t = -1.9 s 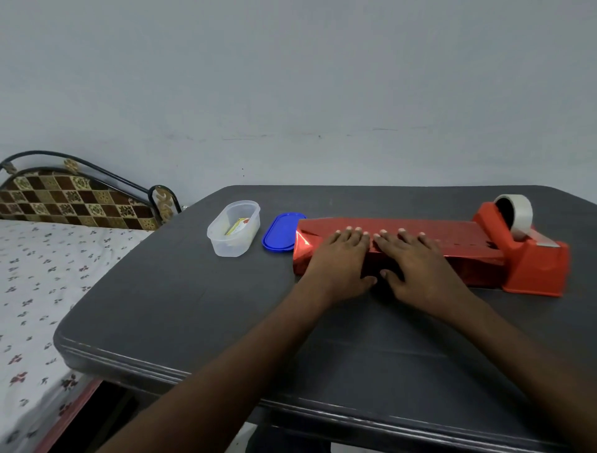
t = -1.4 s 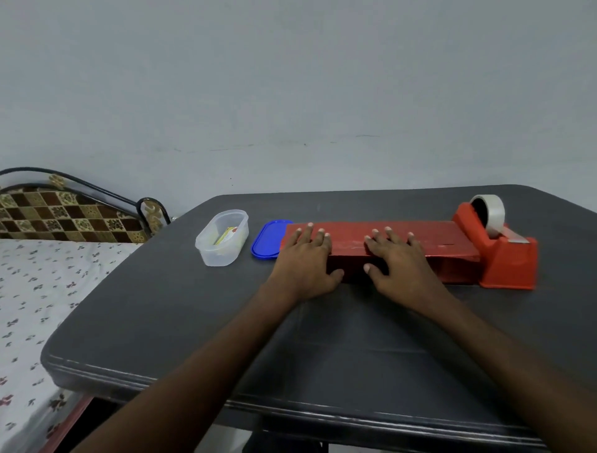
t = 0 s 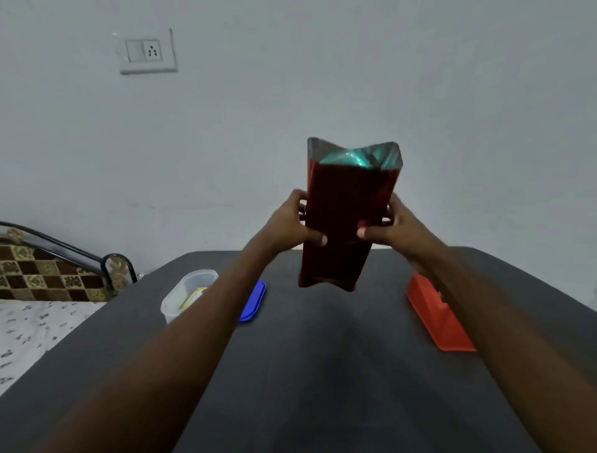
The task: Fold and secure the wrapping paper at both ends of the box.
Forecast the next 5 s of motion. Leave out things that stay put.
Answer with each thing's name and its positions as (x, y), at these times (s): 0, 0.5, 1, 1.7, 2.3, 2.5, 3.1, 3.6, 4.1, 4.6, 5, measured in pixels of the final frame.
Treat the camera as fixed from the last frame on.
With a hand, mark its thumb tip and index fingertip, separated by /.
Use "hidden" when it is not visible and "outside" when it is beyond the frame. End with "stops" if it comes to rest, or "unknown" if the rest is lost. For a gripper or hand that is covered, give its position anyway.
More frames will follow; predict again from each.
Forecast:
box wrapped in red foil paper: (345, 219) (339, 277) (341, 277) (344, 281) (341, 285) (341, 286) (338, 285) (339, 287) (342, 286) stops
left hand: (324, 242)/(313, 202) (325, 296)/(320, 255) (312, 205)/(315, 204) (316, 233)/(317, 232) (322, 232)/(327, 229) (323, 232)/(329, 227) (330, 233)/(334, 225) (339, 238)/(338, 227) stops
right hand: (358, 237)/(368, 202) (361, 274)/(357, 247) (365, 275)/(359, 246) (363, 274)/(357, 247) (341, 238)/(335, 193) (349, 241)/(341, 219) (349, 264)/(354, 256) (351, 274)/(355, 260) (385, 225)/(381, 213) (458, 294)/(465, 284) (462, 290)/(467, 293)

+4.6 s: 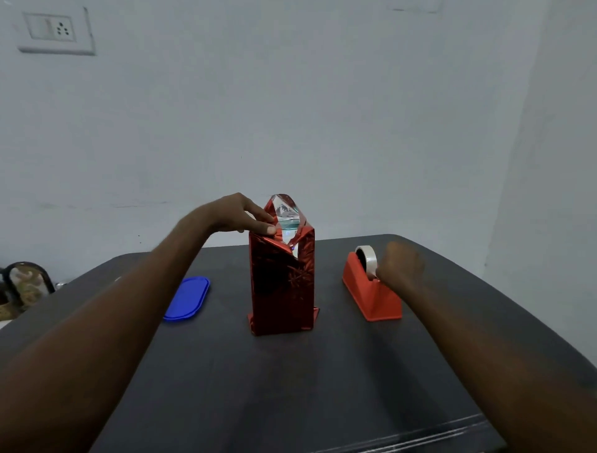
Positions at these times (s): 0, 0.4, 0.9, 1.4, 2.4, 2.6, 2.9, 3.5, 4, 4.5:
box wrapped in red foil paper: (283, 276) (283, 276) (283, 275) (283, 275) (283, 276) (283, 277) (284, 277) (294, 278) (295, 275) (284, 273)
piece of clear tape: hidden hidden (387, 287) (368, 264) (279, 214) (278, 199) (283, 223) hidden hidden hidden
left hand: (277, 229)/(279, 219) (274, 230)/(278, 219) (271, 228)/(274, 219) (274, 229)/(275, 219) (275, 231)/(276, 222) (275, 231)/(275, 220) (275, 231)/(276, 220) (286, 230)/(287, 219) (279, 203)/(274, 206) (267, 220)/(259, 222)
right hand: (380, 272)/(385, 263) (383, 268)/(387, 271) (384, 287)/(389, 297) (365, 260)/(368, 269) (276, 217)/(293, 204) (275, 193)/(302, 188) (287, 228)/(298, 235) (285, 228)/(304, 226) (301, 223)/(311, 226) (311, 183)/(309, 179)

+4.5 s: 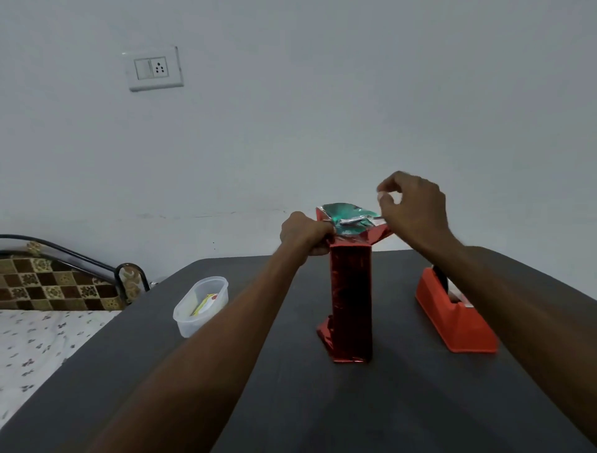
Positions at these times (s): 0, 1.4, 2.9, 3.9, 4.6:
left hand: (333, 233)/(324, 235) (334, 222)/(330, 212) (357, 207)/(328, 215) (328, 219)/(332, 214) (330, 237)/(327, 239)
right hand: (383, 193)/(380, 189) (375, 246)/(362, 229) (362, 241)/(362, 253) (361, 220)/(361, 238) (366, 221)/(370, 244)

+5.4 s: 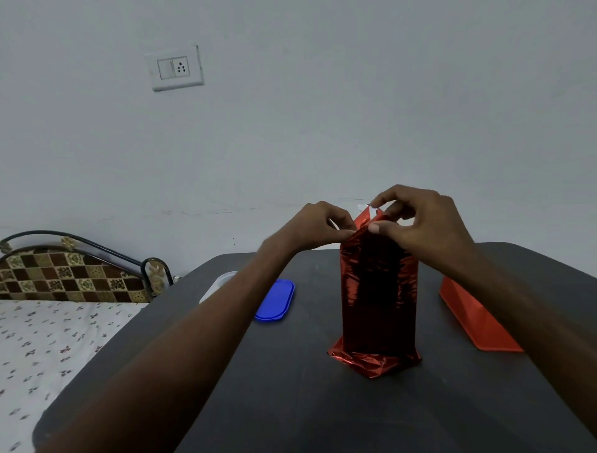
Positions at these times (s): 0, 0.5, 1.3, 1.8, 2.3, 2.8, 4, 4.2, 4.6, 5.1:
piece of clear tape: hidden hidden hidden hidden hidden hidden hidden (510, 313) (511, 316) (497, 285)
left hand: (351, 232)/(352, 233) (355, 234)/(362, 230) (359, 234)/(364, 230) (366, 236)/(365, 231) (370, 240)/(368, 228) (372, 241)/(371, 231) (370, 245)/(368, 236) stops
right hand: (371, 223)/(373, 209) (380, 244)/(373, 225) (386, 257)/(385, 246) (387, 270)/(384, 267) (385, 279)/(382, 269) (411, 266)/(404, 250) (512, 292)/(511, 298) (510, 313)/(508, 323) (508, 318)/(511, 325) (496, 288)/(497, 290)

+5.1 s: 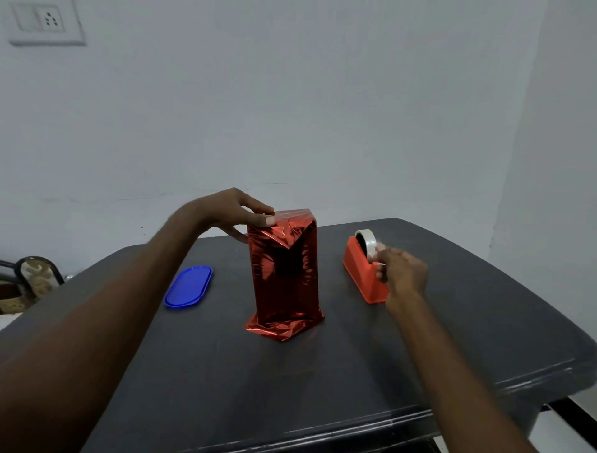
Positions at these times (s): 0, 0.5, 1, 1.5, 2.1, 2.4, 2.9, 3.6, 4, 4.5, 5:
box wrapped in red foil paper: (285, 273) (285, 273) (285, 273) (287, 274) (288, 272) (286, 270) (296, 268) (290, 257) stops
piece of clear tape: (377, 249) (280, 201) (278, 213) (282, 213) hidden hidden hidden hidden hidden hidden hidden
left hand: (274, 222)/(275, 214) (274, 222)/(275, 212) (274, 219)/(276, 210) (274, 219)/(276, 209) (273, 199)/(272, 207) (273, 211)/(263, 214) (261, 205)/(262, 212) (288, 190)/(288, 189) (292, 186)/(286, 186) (293, 189)/(300, 185) (291, 184)/(295, 180)
right hand: (376, 251)/(377, 253) (279, 199)/(290, 204) (279, 209)/(311, 198) (279, 217)/(293, 224) (290, 214)/(293, 221) (293, 200)/(291, 206) (272, 232)/(286, 214) (312, 218)/(304, 216) (302, 202)/(301, 205) stops

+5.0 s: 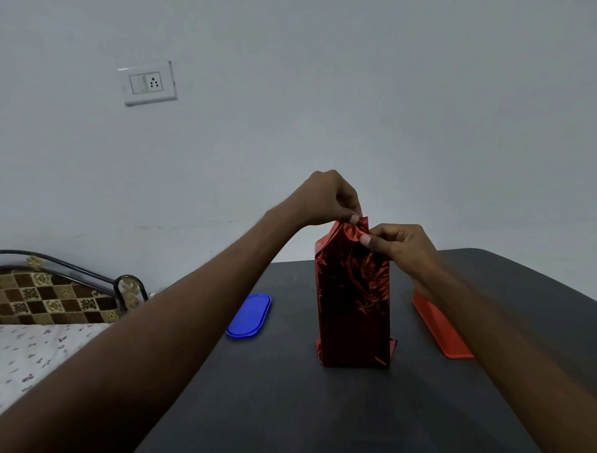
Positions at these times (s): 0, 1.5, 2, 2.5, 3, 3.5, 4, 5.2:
left hand: (354, 219)/(358, 214) (353, 222)/(353, 224) (354, 221)/(349, 225) (337, 231)/(330, 238) (334, 236)/(330, 241) (339, 240)/(331, 246) (336, 243)/(334, 239) (338, 221)/(340, 232)
right hand: (362, 238)/(361, 242) (368, 234)/(368, 225) (362, 232)/(365, 239) (362, 232)/(366, 240) (357, 235)/(364, 242) (358, 238)/(364, 241) (359, 240)/(360, 239) (361, 240)/(358, 239)

